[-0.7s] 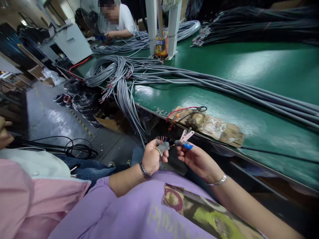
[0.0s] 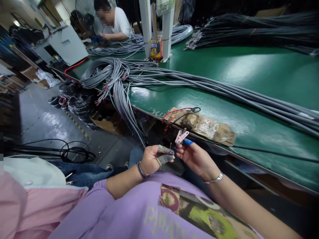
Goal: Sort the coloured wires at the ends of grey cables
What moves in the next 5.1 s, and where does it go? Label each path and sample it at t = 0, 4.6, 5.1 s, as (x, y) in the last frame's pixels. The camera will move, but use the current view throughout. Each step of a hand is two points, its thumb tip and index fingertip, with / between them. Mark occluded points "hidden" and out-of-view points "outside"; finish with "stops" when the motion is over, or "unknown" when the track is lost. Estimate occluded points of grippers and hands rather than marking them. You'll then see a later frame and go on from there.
grey cable with coloured wire ends: (166, 153) hidden (149, 174)

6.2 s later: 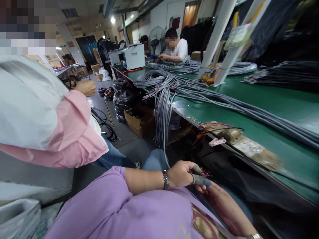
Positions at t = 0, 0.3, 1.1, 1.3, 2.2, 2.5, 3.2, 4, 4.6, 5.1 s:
grey cable with coloured wire ends: (201, 173) (200, 166) (204, 165) (205, 165) (200, 144) (203, 140) (202, 143) (190, 143) (185, 139) (188, 142)
left hand: (216, 184)/(204, 178) (215, 173)/(202, 171) (217, 172)/(204, 171) (218, 172)/(205, 171) (211, 148)/(201, 148) (213, 143)/(204, 144) (210, 145)/(202, 146) (196, 143)/(190, 145) (190, 141)/(185, 142) (192, 144)/(188, 145)
right hand: (200, 182)/(200, 184) (201, 183)/(201, 183) (209, 186)/(206, 184) (210, 187)/(207, 185) (227, 147)/(212, 150) (229, 137)/(215, 141) (229, 150)/(212, 153) (215, 178)/(212, 182) (213, 181)/(210, 184) (214, 181)/(211, 185)

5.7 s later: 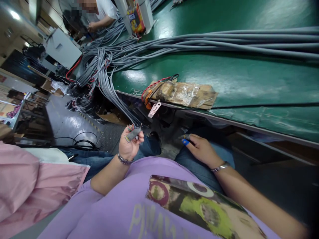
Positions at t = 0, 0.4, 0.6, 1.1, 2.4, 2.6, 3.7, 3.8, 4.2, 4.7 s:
grey cable with coloured wire ends: (133, 130) (131, 128) (130, 125) (126, 127) (120, 132) (120, 133) (139, 130) (139, 129) (140, 123) (141, 122)
left hand: (137, 130)/(136, 131) (135, 128)/(135, 128) (133, 125)/(133, 126) (129, 127)/(130, 128) (123, 130)/(124, 132) (121, 132)/(123, 133) (145, 132)/(146, 131) (144, 130)/(145, 129) (144, 125)/(144, 125) (145, 124)/(146, 124)

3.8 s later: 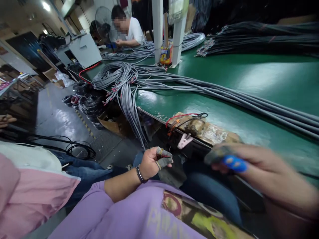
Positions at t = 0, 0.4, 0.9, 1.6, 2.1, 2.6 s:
grey cable with coloured wire ends: (164, 156) (168, 151) (170, 151) (166, 154) (170, 153) (171, 151)
left hand: (172, 160)/(168, 157) (175, 156)/(170, 153) (178, 156)/(173, 153) (175, 160)/(169, 156) (179, 158)/(175, 155) (181, 156)/(176, 154)
right hand: (219, 164)/(211, 168) (190, 141)/(179, 146) (188, 138)/(183, 145) (192, 140)/(183, 145) (188, 139)/(185, 147) (192, 134)/(177, 138)

